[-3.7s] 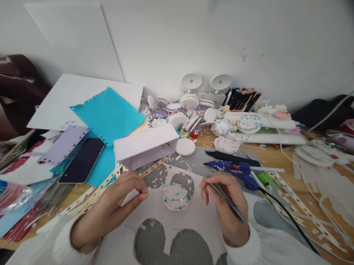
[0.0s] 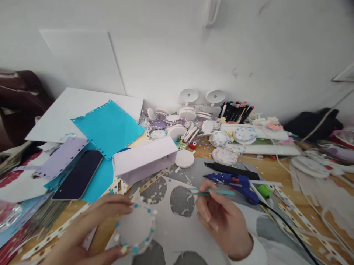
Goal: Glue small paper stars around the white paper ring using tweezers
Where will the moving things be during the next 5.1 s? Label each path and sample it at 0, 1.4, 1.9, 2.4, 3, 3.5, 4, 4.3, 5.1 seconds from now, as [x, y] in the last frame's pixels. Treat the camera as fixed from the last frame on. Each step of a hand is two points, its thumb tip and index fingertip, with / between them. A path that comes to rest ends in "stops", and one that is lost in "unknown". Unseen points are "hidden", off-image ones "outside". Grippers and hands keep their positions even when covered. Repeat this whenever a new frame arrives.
white paper ring decorated with stars: hidden [171, 216] [171, 216] [171, 216] [168, 215] [170, 214] [169, 214] [168, 215] [169, 210]
teal tweezers: [215, 192] [213, 205] [244, 203] [265, 207] [177, 215] [185, 216] [182, 215] [181, 213] [192, 212]
right hand: [209, 189]/[205, 192] [213, 197]/[206, 201] [242, 191]/[230, 192] [250, 196]/[252, 186] [176, 222]/[175, 227] [187, 230]/[179, 226] [184, 227]/[175, 223] [181, 220]/[175, 223] [187, 213]/[178, 211]

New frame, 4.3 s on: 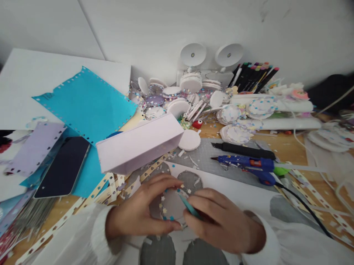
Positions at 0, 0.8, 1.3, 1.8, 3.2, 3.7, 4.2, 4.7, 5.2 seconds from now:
white paper ring decorated with stars: [174, 206] [175, 204] [175, 202] [174, 205] [181, 199] stops
teal tweezers: [191, 208] [207, 211] [200, 206] [193, 212] [231, 197] [217, 181] [193, 179] [219, 186] [245, 211]
left hand: [178, 229]/[184, 185] [182, 236]/[183, 185] [186, 226]/[177, 185] [186, 230]/[180, 188] [147, 224]/[137, 251] [154, 191]/[143, 220] [152, 182]/[143, 215] [152, 182]/[145, 215] [170, 193]/[163, 205]
right hand: [192, 217]/[184, 218] [201, 212]/[190, 211] [191, 202]/[186, 206] [189, 210]/[181, 215] [220, 185]/[210, 185] [201, 178]/[201, 176] [184, 177]/[192, 177] [208, 183]/[230, 190] [228, 204]/[264, 219]

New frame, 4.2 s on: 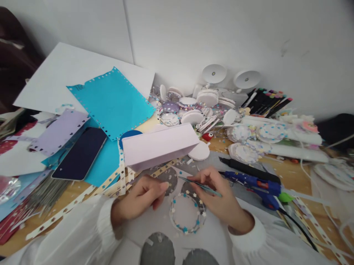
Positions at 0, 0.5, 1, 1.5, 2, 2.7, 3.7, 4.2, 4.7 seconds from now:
teal tweezers: [202, 187] [228, 198] [254, 226] [256, 231] [237, 230] [232, 229] [231, 224] [242, 211] outside
small cream paper star: hidden hidden hidden hidden [193, 204] [190, 205] [190, 211] [201, 195] [264, 200]
left hand: [169, 182]/[153, 212] [168, 182]/[154, 213] [179, 196]/[170, 207] [178, 181]/[178, 183] [185, 210]/[193, 206] [185, 206]/[191, 209] [185, 211]/[191, 216] [182, 211]/[191, 216] [184, 212]/[194, 219]
right hand: [193, 184]/[201, 185] [218, 194]/[239, 203] [238, 216]/[273, 235] [240, 221]/[275, 242] [226, 222]/[256, 242] [219, 223]/[244, 237] [220, 218]/[241, 223] [230, 203]/[255, 213] [325, 241]/outside

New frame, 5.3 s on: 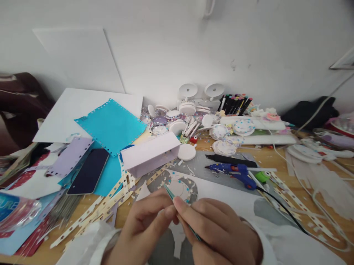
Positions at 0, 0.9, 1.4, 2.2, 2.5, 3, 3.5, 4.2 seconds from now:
teal tweezers: [183, 213] [182, 211] [154, 207] [158, 204] [167, 198] stops
blue hot glue gun: [232, 172] [232, 172] [233, 171] [230, 174] [225, 180] [222, 182] stops
small cream paper star: [163, 183] [167, 174] [174, 175] [178, 180] [180, 181] [182, 185] stops
left hand: [176, 208]/[183, 226] [181, 197]/[178, 212] [170, 184]/[160, 203] [170, 185]/[160, 200] [172, 191]/[162, 202] [172, 196]/[162, 202] stops
right hand: [188, 235]/[167, 231] [185, 237]/[194, 230] [233, 178]/[244, 169] [221, 176]/[224, 171] [216, 183]/[217, 181] [213, 185]/[215, 184] stops

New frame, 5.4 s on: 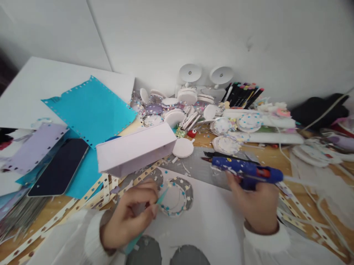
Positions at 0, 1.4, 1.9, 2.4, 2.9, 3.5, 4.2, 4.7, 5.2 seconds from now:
white paper ring decorated with stars: [173, 199] [173, 199] [172, 198] [163, 208] [162, 211] [163, 212] [164, 212] [169, 215] [165, 222]
teal tweezers: [147, 219] [205, 230] [223, 214] [216, 220] [211, 223] [214, 221] [220, 205] [214, 212] [184, 213]
blue hot glue gun: [246, 172] [237, 165] stops
small cream paper star: [169, 185] hidden [182, 201] [176, 207] [173, 206] [173, 208] [175, 214] [182, 219] hidden
left hand: [160, 202]/[148, 221] [186, 204]/[182, 222] [162, 212]/[172, 176] [167, 230]/[171, 186] [170, 233]/[170, 190] [171, 236]/[171, 191] [170, 239]/[173, 190] [175, 248]/[175, 195] [176, 251]/[171, 208]
right hand: [228, 172]/[236, 178] [201, 220]/[201, 244] [227, 205]/[233, 218] [219, 211]/[227, 225] [214, 216]/[224, 230] [215, 210]/[222, 223] [226, 196]/[224, 203] [199, 205]/[185, 201] [178, 209]/[169, 217]

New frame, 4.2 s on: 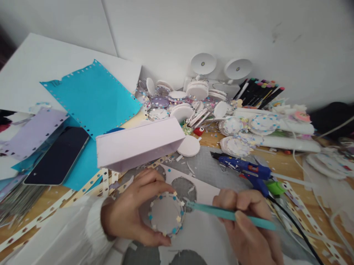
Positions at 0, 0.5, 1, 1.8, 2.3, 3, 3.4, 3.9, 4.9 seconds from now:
white paper ring decorated with stars: [166, 214] [170, 218] [164, 227] [165, 225] [162, 224] [158, 222] [167, 221] [170, 229] [168, 242]
teal tweezers: [232, 216] [224, 224] [189, 219] [185, 227] [184, 221] [177, 230] [227, 192] [214, 174] [204, 176]
small cream paper star: [179, 219] [185, 225] hidden hidden hidden hidden [183, 223] [183, 243] [182, 254]
left hand: [171, 246]/[177, 192] [176, 255]/[179, 197] [178, 259]/[173, 212] [179, 254]/[170, 215] [176, 245]/[170, 213] [172, 234]/[165, 216] [174, 251]/[177, 202] outside/[182, 203] [122, 183]/[118, 220]
right hand: [239, 207]/[237, 215] [206, 212]/[191, 207] [181, 213]/[171, 221] [190, 223]/[172, 231] [178, 215]/[170, 221] [171, 216]/[169, 227] [226, 170]/[196, 178] [209, 167]/[204, 172] [199, 174]/[201, 172]

